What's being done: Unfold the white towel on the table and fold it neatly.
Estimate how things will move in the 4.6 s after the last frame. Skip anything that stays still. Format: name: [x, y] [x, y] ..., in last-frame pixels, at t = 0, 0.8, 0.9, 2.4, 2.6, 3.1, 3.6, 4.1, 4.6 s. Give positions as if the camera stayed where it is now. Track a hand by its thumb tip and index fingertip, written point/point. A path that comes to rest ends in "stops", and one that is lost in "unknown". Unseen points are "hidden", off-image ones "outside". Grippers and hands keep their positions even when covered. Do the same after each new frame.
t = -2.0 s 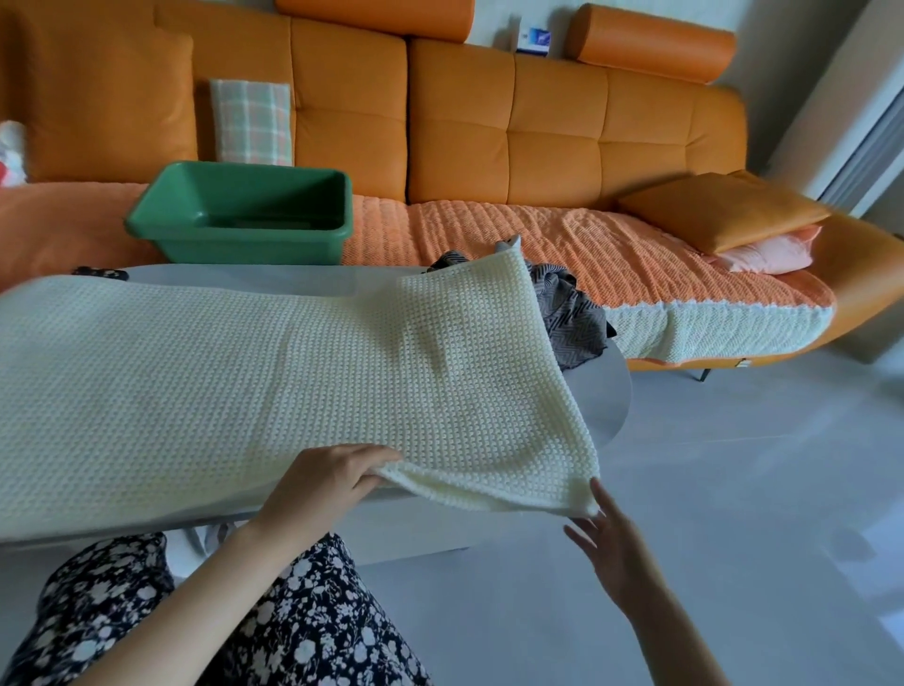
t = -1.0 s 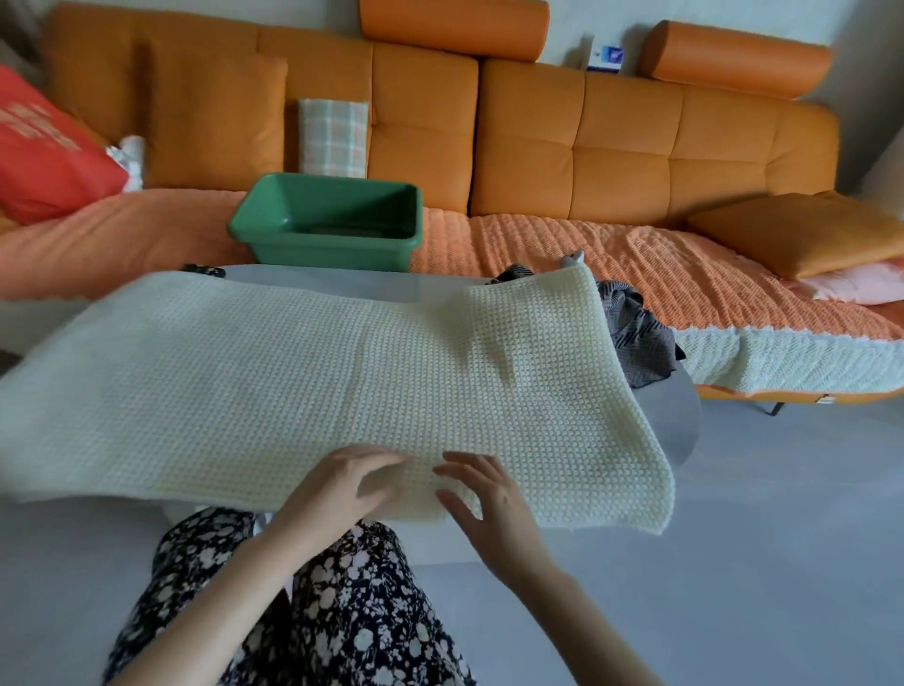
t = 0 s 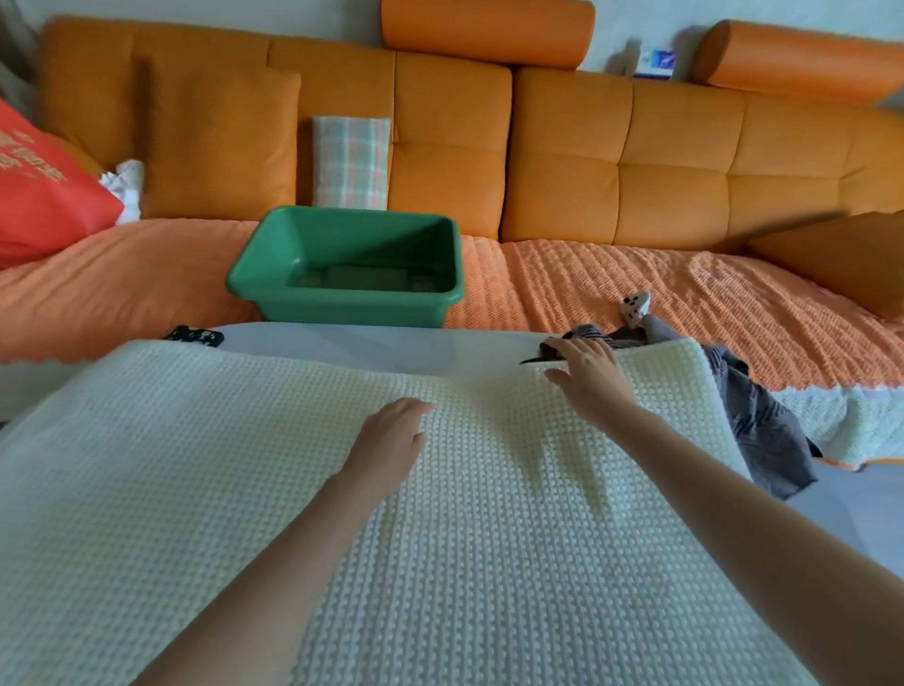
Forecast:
white knitted towel: [381, 530] [410, 485] [425, 482] [290, 530] [291, 525] [274, 503] [270, 505] [229, 504] [93, 491]
left hand: [420, 423]/[430, 390] [447, 371]/[450, 350] [464, 376]/[464, 352] [438, 554]/[392, 516] [378, 512]/[376, 516] [319, 539]/[310, 542] [327, 567]/[303, 550] [203, 563]/[232, 544] outside
right hand: [546, 366]/[551, 334] [572, 353]/[574, 340] [599, 343]/[610, 319] [493, 435]/[475, 424] [521, 407]/[514, 378] [503, 351]/[508, 339] [417, 359]/[435, 358] [354, 307]/[361, 301] [121, 251]/[140, 247]

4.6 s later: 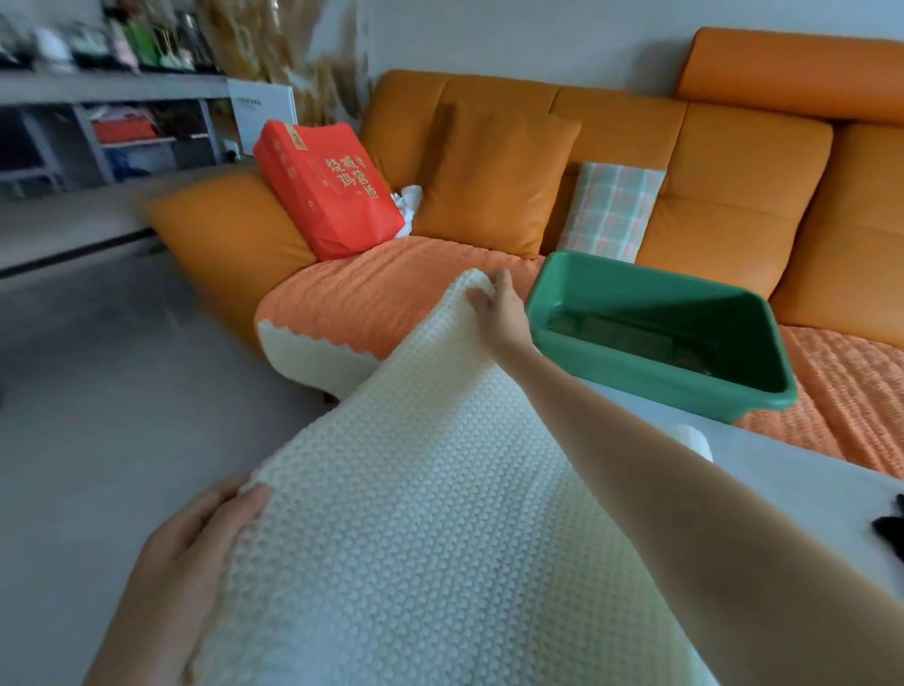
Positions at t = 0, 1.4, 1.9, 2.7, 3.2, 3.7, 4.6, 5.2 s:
white knitted towel: [445, 523] [643, 611] [699, 643] [730, 685] [722, 673] [682, 642] [714, 670] [713, 666]
left hand: [264, 476]/[276, 474] outside outside outside outside outside outside outside
right hand: [478, 285]/[485, 282] [858, 537]/[891, 516] outside outside outside [890, 651]/outside outside outside

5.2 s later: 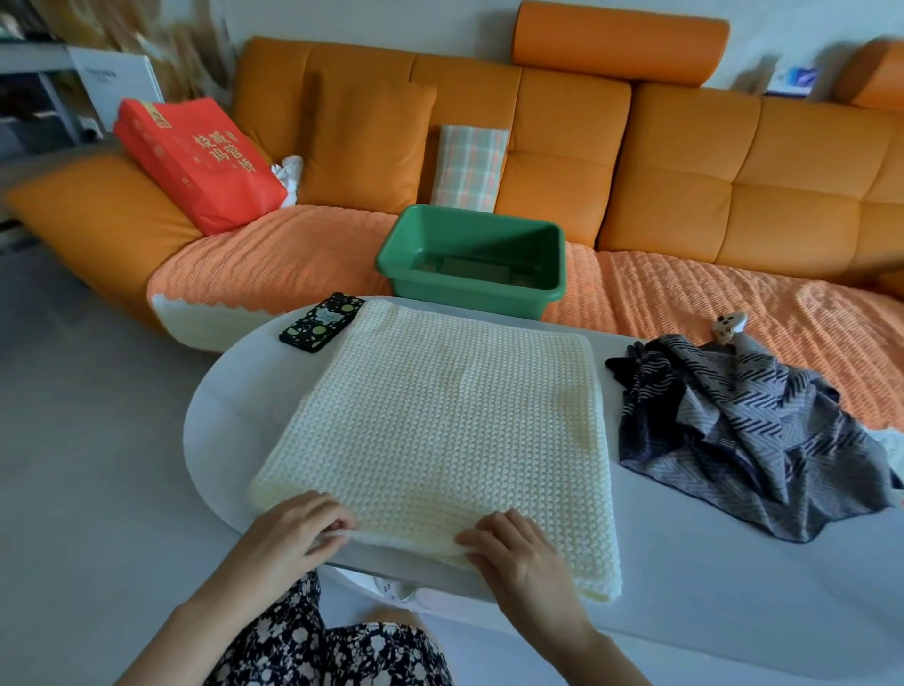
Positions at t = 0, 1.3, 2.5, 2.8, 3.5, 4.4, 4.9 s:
white knitted towel: [455, 427] [445, 432] [359, 409] [383, 409] [451, 431] [447, 415] [450, 427]
left hand: [340, 570]/[351, 542] [620, 577]/[591, 510] [254, 413]/[265, 410] [294, 425]/[290, 421] [377, 336]/[363, 342] [411, 463]/[426, 440] [384, 560]/[382, 538]
right hand: [467, 548]/[462, 541] [571, 376]/[584, 390] [395, 305]/[420, 286] [425, 354]/[455, 355] [495, 311]/[505, 344] [491, 483]/[477, 446] [503, 558]/[508, 537]

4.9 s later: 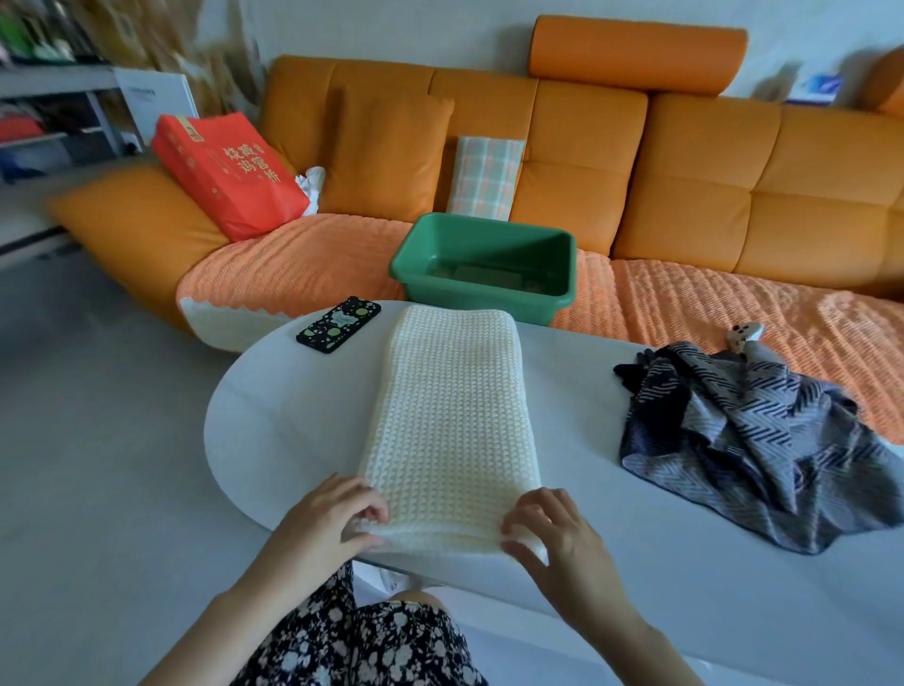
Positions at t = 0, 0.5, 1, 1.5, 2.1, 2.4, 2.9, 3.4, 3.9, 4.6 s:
white knitted towel: [452, 424] [446, 431] [439, 424] [432, 425] [446, 340] [450, 343] [448, 341] [453, 338] [461, 329] [454, 356]
left hand: [385, 549]/[384, 528] [379, 575]/[392, 526] [375, 556]/[389, 519] [372, 540]/[387, 495] [410, 295]/[398, 285] [435, 306]/[402, 277] [423, 315]/[403, 286] [424, 332]/[399, 308] [427, 303]/[400, 321] [424, 358]/[394, 335]
right hand: [501, 553]/[505, 533] [511, 586]/[509, 513] [506, 555]/[496, 506] [516, 542]/[509, 495] [489, 290]/[500, 286] [490, 306]/[495, 324] [475, 318]/[479, 303] [492, 313]/[515, 308] [505, 297]/[503, 320] [502, 374]/[529, 348]

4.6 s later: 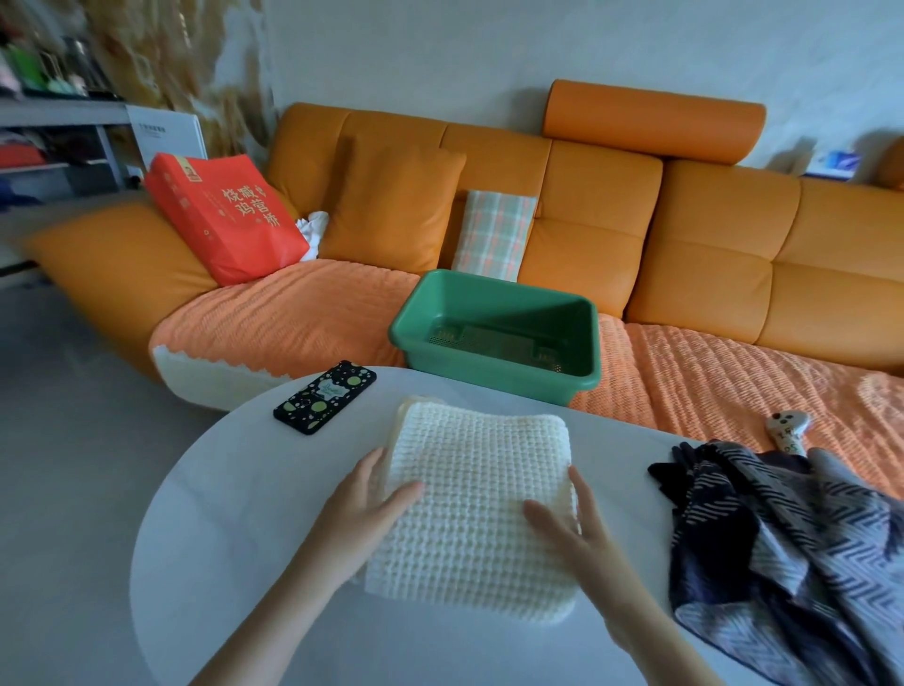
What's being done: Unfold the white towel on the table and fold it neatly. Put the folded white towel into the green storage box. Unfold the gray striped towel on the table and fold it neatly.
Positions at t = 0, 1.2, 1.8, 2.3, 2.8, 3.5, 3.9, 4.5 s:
white knitted towel: [475, 506] [475, 487] [499, 235] [469, 326] stops
gray striped towel: [798, 552] [798, 552] [798, 552] [798, 552] [798, 552] [825, 573] [810, 589] [755, 586]
left hand: [427, 475]/[391, 432] [423, 436]/[415, 420] [448, 190]/[411, 169] [423, 323]/[424, 331] [427, 328]/[425, 325] [561, 537]/[572, 530] [590, 548]/[604, 559] [426, 590]/[443, 588]
right hand: [527, 500]/[558, 457] [542, 476]/[553, 448] [546, 230]/[575, 213] [495, 350]/[502, 336] [497, 347]/[505, 327] [762, 551]/[773, 528] [634, 632]/[630, 621] [557, 600]/[538, 572]

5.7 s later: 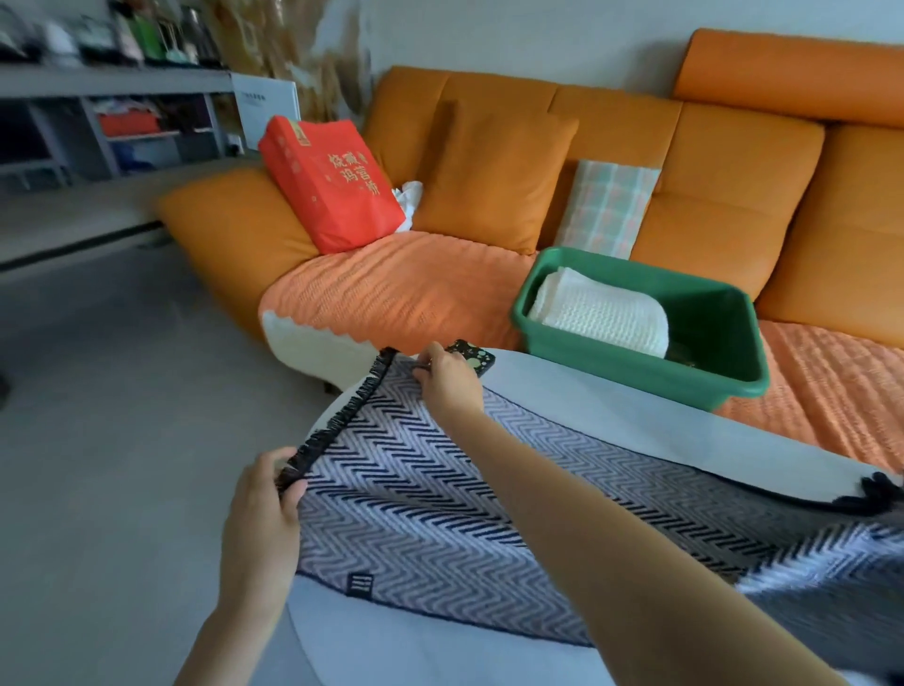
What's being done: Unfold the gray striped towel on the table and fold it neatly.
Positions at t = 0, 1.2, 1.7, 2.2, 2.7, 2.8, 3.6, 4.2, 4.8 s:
gray striped towel: [678, 545] [769, 599] [755, 629] [691, 591] [691, 591] [691, 591] [691, 591] [772, 614] [847, 675]
left hand: [296, 476]/[292, 454] outside/[547, 677] [469, 596]/[475, 574] [422, 514]/[398, 452] [404, 505]/[380, 446] [404, 504]/[380, 445] [404, 501]/[376, 447] outside/[885, 665] outside
right hand: [422, 366]/[429, 362] outside outside/[690, 663] [524, 521]/[533, 456] [492, 481]/[506, 429] [456, 461]/[464, 413] [482, 504]/[473, 447] outside outside

